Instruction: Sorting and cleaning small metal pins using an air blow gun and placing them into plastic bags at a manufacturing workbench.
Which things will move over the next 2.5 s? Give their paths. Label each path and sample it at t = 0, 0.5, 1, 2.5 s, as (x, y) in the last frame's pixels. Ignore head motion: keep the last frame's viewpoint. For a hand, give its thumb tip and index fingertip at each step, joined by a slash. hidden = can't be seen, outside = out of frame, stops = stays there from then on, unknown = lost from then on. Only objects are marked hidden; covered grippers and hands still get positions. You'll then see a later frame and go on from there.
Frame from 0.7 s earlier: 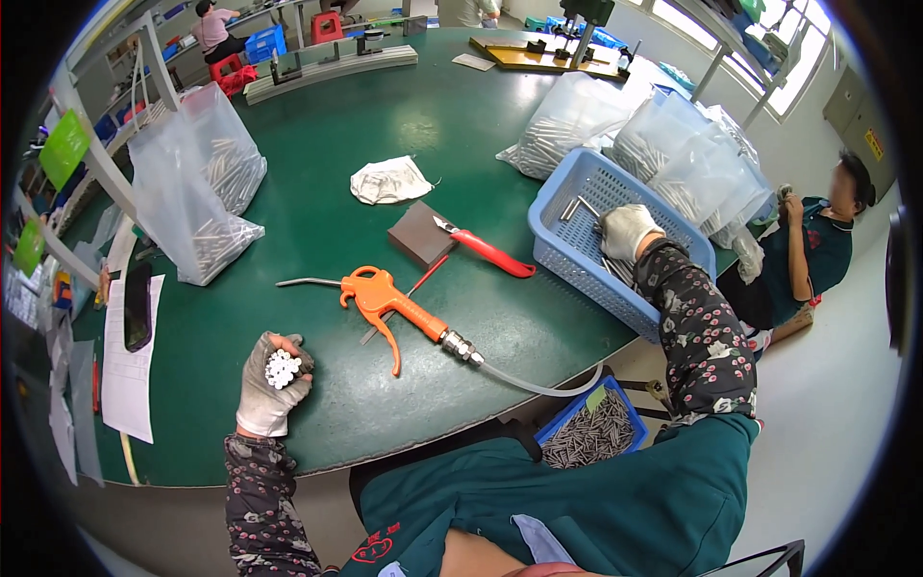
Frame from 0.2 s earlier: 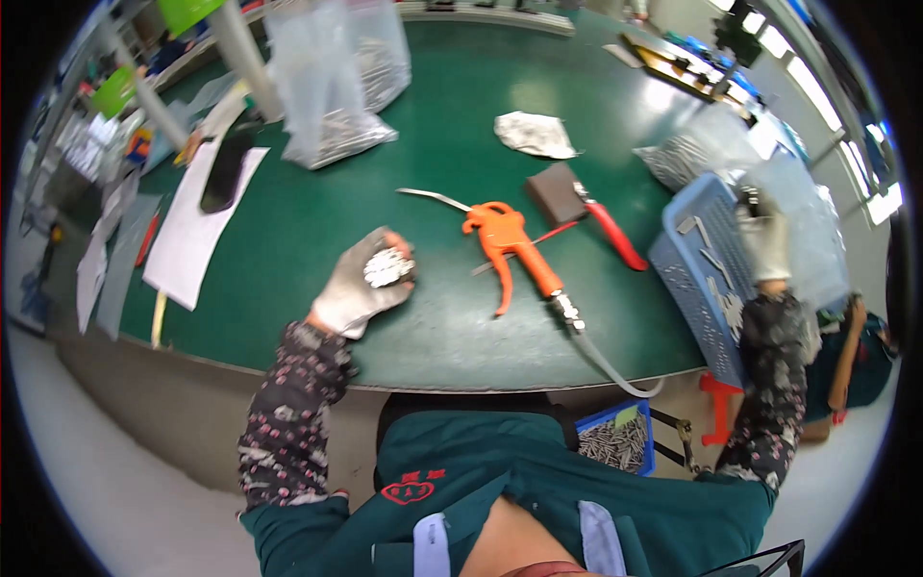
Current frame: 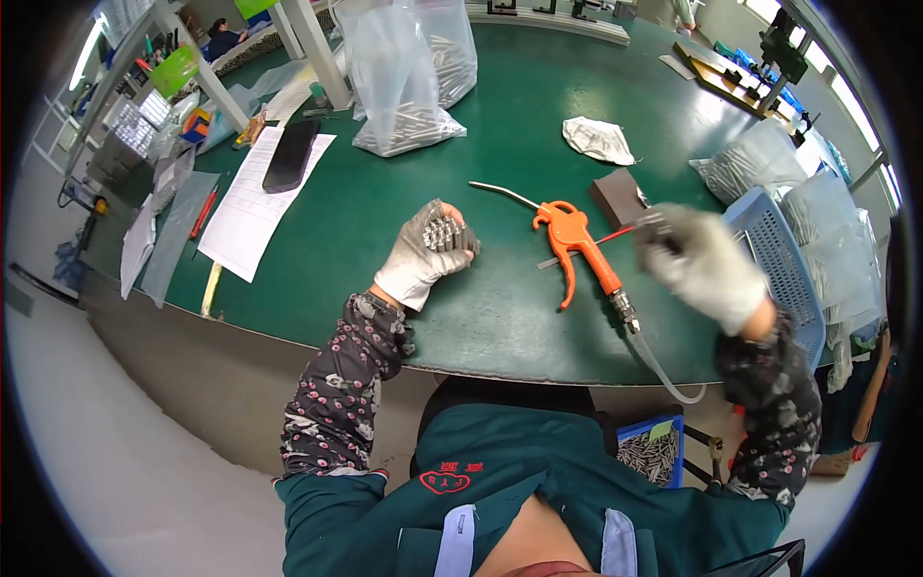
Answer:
bundle of metal pins: (444, 235) (471, 250) (471, 241) (476, 236)
small handful of metal pins: (653, 231) (504, 266) (497, 243) hidden
left hand: (474, 264)/(463, 227) (491, 263)/(483, 238) (501, 260)/(485, 231) (506, 263)/(461, 167)
right hand: (653, 247)/(641, 238) (490, 266)/(508, 287) (488, 280)/(512, 284) (488, 249)/(485, 214)

